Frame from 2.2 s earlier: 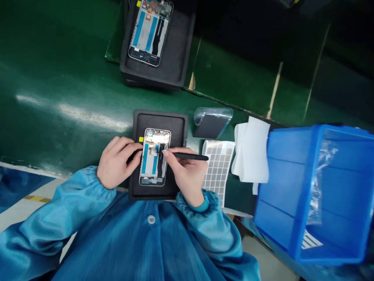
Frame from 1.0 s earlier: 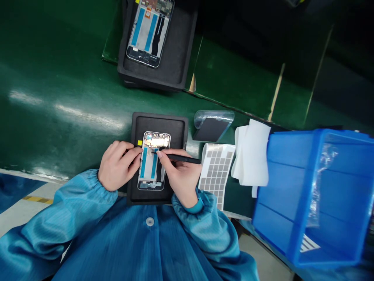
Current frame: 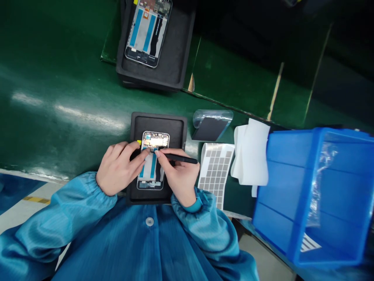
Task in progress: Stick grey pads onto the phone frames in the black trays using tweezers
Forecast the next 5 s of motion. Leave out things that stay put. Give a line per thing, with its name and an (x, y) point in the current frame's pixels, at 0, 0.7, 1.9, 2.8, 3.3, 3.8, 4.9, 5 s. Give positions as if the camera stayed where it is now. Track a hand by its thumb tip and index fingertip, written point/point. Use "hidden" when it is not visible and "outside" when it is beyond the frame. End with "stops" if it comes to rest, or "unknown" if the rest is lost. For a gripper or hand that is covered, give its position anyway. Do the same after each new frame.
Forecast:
black tweezers: (178, 158) (191, 162) (217, 186) (235, 199) (234, 196) (253, 199) (244, 192) (240, 192)
black tray with phone frame: (157, 158) (157, 158) (54, 134) (19, 100) stops
black tray with phone frame: (155, 40) (155, 40) (155, 40) (150, 30) (123, 38) (124, 73) (157, 150) (157, 150)
left hand: (142, 161)/(149, 150) (142, 162)/(153, 151) (4, 120)/(2, 100) (142, 88)/(138, 78) (85, 90)/(78, 71) (72, 67)/(50, 41) (171, 229)/(167, 229) (194, 212)/(195, 210)
right hand: (158, 153)/(160, 152) (170, 154)/(172, 151) (197, 182)/(197, 179) (216, 196)/(212, 190) (215, 192)/(210, 186) (236, 191)/(234, 187) (226, 189)/(226, 185) (222, 188)/(223, 184)

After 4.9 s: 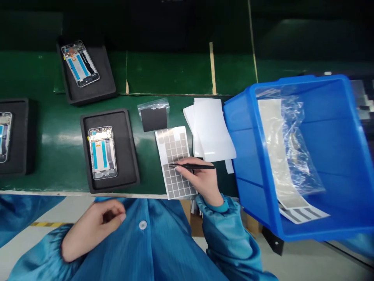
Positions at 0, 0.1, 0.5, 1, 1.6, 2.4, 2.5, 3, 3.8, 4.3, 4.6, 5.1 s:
black tweezers: (193, 166) (191, 168) (189, 169) (189, 170) (176, 172) (129, 149) (122, 145) (117, 141) (118, 142) (118, 143) (118, 143) (127, 144)
small grey pad: hidden hidden (168, 165) (167, 165) (145, 171) (107, 154) (102, 150) (101, 145) (102, 145) (102, 145) (102, 145) hidden
left hand: (129, 213)/(129, 215) (143, 192)/(148, 191) (160, 164)/(164, 160) (160, 164)/(164, 160) (143, 169)/(145, 172) (112, 174)/(110, 171) (115, 175)/(112, 171) (97, 161)/(97, 158) (97, 161)/(100, 157) (95, 158)/(97, 153) (97, 156)/(99, 147) (98, 156)/(104, 145)
right hand: (177, 167)/(178, 164) (175, 168)/(176, 164) (174, 168)/(174, 166) (174, 168)/(175, 166) (158, 172)/(161, 168) (113, 149)/(120, 148) (107, 145)/(113, 145) (103, 143)/(109, 143) (105, 144)/(109, 143) (105, 144)/(109, 143) (104, 144)/(109, 143) (113, 144)/(117, 142)

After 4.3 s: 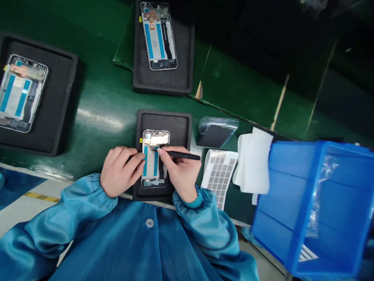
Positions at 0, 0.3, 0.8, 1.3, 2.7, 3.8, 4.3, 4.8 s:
black tweezers: (179, 155) (178, 154) (197, 163) (256, 185) (282, 155) (221, 151) (183, 147) (180, 146)
left hand: (142, 161)/(144, 156) (144, 160)/(149, 150) (145, 160)/(154, 148) (152, 164)/(154, 155) (242, 135)/(226, 130) (173, 121)/(171, 115) (141, 151)/(148, 141) (141, 151)/(148, 140)
right hand: (160, 150)/(163, 149) (160, 150)/(162, 149) (174, 155)/(178, 153) (227, 171)/(232, 171) (262, 143)/(264, 141) (199, 145)/(201, 145) (163, 143)/(164, 142) (162, 142)/(164, 143)

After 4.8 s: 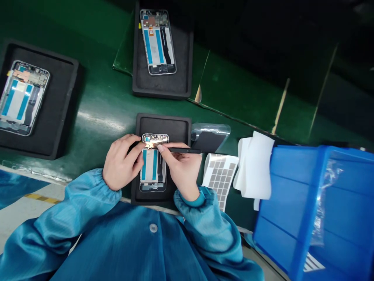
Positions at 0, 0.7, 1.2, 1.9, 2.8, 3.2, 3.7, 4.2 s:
black tweezers: (179, 150) (179, 150) (199, 163) (213, 194) (252, 214) (263, 209) (292, 206) (289, 175)
black tray with phone frame: (161, 160) (161, 160) (161, 160) (126, 151) (7, 108) stops
black tray with phone frame: (163, 51) (163, 51) (163, 51) (163, 51) (166, 48) (164, 124) (155, 148) (155, 148)
left hand: (139, 154)/(146, 144) (140, 154)/(148, 145) (146, 163)/(152, 149) (92, 147)/(86, 126) (152, 93)/(156, 89) (139, 170)/(146, 165) (213, 140)/(218, 126) (219, 138)/(216, 135)
right hand: (160, 146)/(162, 146) (159, 146)/(161, 146) (177, 154)/(179, 153) (191, 187)/(193, 183) (232, 209)/(224, 200) (249, 202)/(242, 195) (269, 196)/(266, 191) (266, 163)/(268, 158)

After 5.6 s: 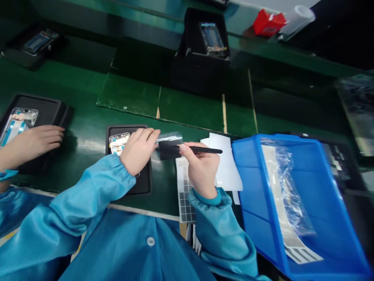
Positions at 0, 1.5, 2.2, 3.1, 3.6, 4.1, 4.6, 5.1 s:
black tweezers: (199, 149) (141, 142) (140, 143) (215, 174) (212, 175) (209, 173) (212, 174) (205, 180)
small grey pad: hidden hidden hidden hidden hidden hidden (188, 167) (171, 177)
left hand: (155, 145)/(158, 134) (120, 161)/(121, 154) (120, 161)/(120, 153) (145, 166)/(148, 154) (182, 174)/(184, 163) (182, 174)/(186, 163) (182, 174)/(185, 162) (169, 174)/(169, 177)
right hand: (181, 145)/(183, 144) (127, 144)/(131, 148) (128, 145)/(130, 147) (197, 169)/(201, 166) (197, 172)/(198, 169) (195, 170)/(195, 167) (197, 170)/(199, 168) (183, 178)/(187, 174)

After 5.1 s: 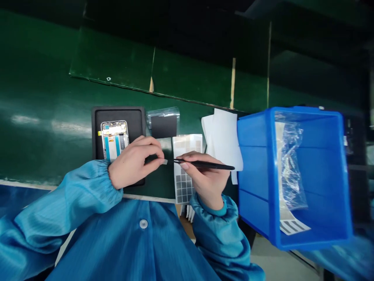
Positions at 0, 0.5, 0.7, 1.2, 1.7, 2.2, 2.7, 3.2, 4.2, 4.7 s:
black tweezers: (205, 164) (156, 154) (152, 151) (134, 134) (132, 135) (132, 136) (132, 137) (143, 146) (192, 165) (214, 185)
black tray with phone frame: (119, 140) (119, 140) (119, 140) (119, 140) (119, 140) (119, 140) (119, 140) (119, 140) outside outside
small grey pad: (165, 162) (128, 157) (125, 154) (112, 137) (110, 137) (111, 137) (111, 137) hidden hidden hidden
left hand: (162, 158)/(162, 161) (125, 154)/(126, 158) (113, 150)/(117, 146) (103, 147)/(105, 139) (103, 146)/(104, 138) (104, 146)/(104, 138) (106, 148)/(109, 138) (105, 149)/(113, 139) (29, 84)/(27, 77) (219, 68)/(216, 58)
right hand: (179, 162)/(183, 158) (138, 156)/(141, 152) (135, 151)/(139, 149) (117, 135)/(121, 135) (115, 135)/(118, 135) (116, 135)/(119, 136) (116, 136)/(118, 136) (127, 145)/(130, 143) (173, 160)/(171, 159) (200, 181)/(190, 177)

